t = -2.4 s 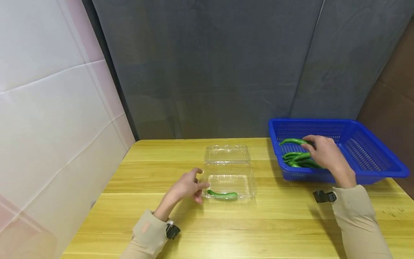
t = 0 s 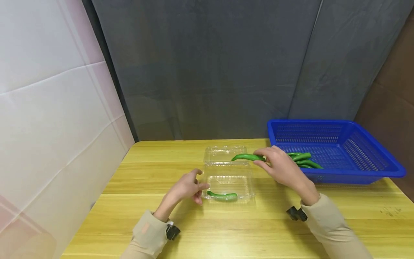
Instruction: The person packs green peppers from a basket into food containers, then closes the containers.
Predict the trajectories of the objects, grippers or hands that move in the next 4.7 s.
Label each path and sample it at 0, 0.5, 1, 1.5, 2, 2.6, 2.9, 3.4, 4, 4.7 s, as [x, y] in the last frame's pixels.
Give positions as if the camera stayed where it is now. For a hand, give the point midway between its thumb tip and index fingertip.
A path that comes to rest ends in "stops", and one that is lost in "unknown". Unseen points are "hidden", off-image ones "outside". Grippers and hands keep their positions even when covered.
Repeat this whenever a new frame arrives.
curved green pepper: [248, 157] [242, 163] [235, 172] [231, 180] [229, 183] [226, 187] stops
right hand: [244, 159] [237, 165] [230, 174] [227, 181] [224, 185] [222, 190] [223, 193] [226, 194] [224, 194] [229, 172]

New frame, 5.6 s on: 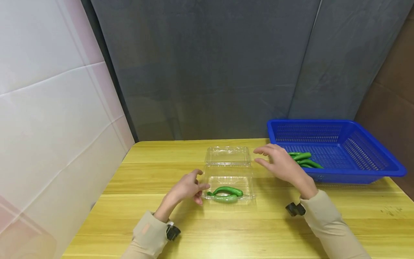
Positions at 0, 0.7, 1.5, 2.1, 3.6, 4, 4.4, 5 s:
right hand: [245, 156] [256, 149] [263, 146] [271, 147] [275, 162] [278, 165] [280, 168] [281, 168]

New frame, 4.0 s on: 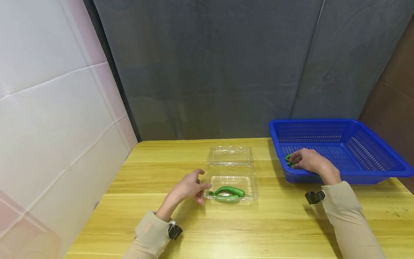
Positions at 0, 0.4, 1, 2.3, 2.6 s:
right hand: [281, 165] [283, 167] [284, 168] [279, 153] [278, 151]

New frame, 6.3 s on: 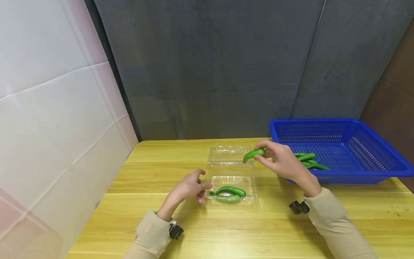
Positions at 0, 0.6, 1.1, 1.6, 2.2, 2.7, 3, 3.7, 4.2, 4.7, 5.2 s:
curved green pepper: [254, 153] [245, 163] [241, 168] [237, 174] [235, 175] [232, 179] [229, 184] stops
right hand: [245, 154] [237, 163] [232, 169] [228, 174] [227, 175] [228, 179] [226, 185] [226, 184] [228, 176] [237, 161] [250, 150]

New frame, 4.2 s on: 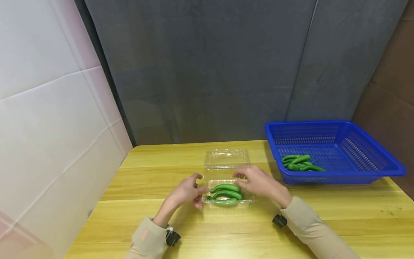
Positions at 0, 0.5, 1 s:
right hand: [225, 179] [233, 164] [246, 153]

